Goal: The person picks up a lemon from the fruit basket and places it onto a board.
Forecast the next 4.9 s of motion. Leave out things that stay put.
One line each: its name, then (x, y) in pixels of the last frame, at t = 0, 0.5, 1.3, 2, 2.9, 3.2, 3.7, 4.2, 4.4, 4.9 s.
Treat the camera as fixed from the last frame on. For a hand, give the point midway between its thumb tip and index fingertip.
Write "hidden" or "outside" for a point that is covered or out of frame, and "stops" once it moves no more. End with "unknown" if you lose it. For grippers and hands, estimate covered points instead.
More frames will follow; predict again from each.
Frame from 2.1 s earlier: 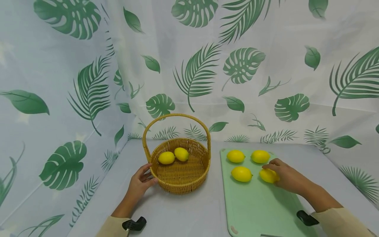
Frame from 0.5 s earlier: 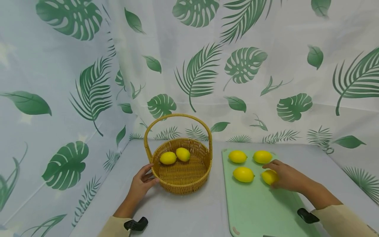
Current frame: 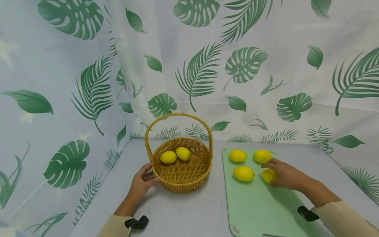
right hand: (270, 178) (268, 177) (254, 172) (233, 165) (215, 166) (211, 167) (204, 166) (198, 166) (195, 164) (191, 161)

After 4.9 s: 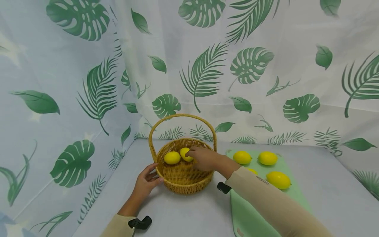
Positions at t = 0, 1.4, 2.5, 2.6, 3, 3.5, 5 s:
yellow lemon: (187, 155) (186, 154) (185, 156) (185, 156) (188, 160) (200, 168) (196, 166)
right hand: (195, 162) (189, 153) (187, 159) (188, 158) (192, 161) (198, 167) (201, 166)

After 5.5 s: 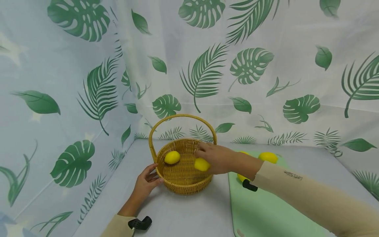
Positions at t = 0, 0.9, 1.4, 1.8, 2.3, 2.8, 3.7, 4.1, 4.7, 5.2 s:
yellow lemon: (203, 164) (220, 176) (230, 183) (237, 188) (245, 193) (248, 198) (251, 202) stops
right hand: (207, 164) (223, 176) (233, 184) (238, 190) (246, 194) (249, 199) (253, 203) stops

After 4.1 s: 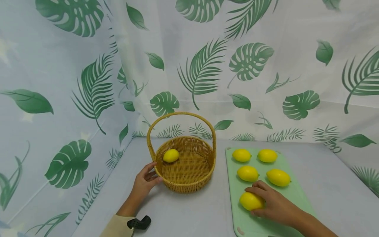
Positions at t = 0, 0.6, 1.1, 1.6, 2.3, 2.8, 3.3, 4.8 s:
right hand: (253, 201) (255, 201) (256, 200) (254, 197) (247, 191) (234, 184) (220, 171) (185, 155)

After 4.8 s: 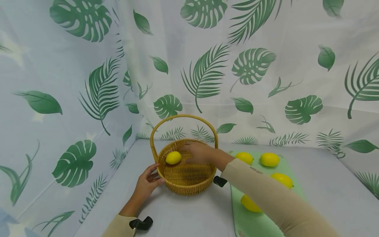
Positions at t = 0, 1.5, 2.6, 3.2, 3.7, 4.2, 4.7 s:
right hand: (187, 156) (179, 150) (177, 158) (178, 158) (179, 158) (178, 161) (179, 163)

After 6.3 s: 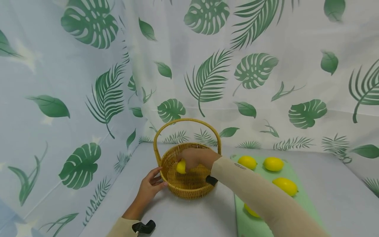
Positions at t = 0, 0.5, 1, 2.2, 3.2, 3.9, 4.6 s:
yellow lemon: (182, 167) (180, 170) (184, 173) (195, 173) (216, 173) (231, 177) (250, 182)
right hand: (188, 167) (187, 171) (189, 173) (200, 173) (219, 173) (235, 178) (253, 184)

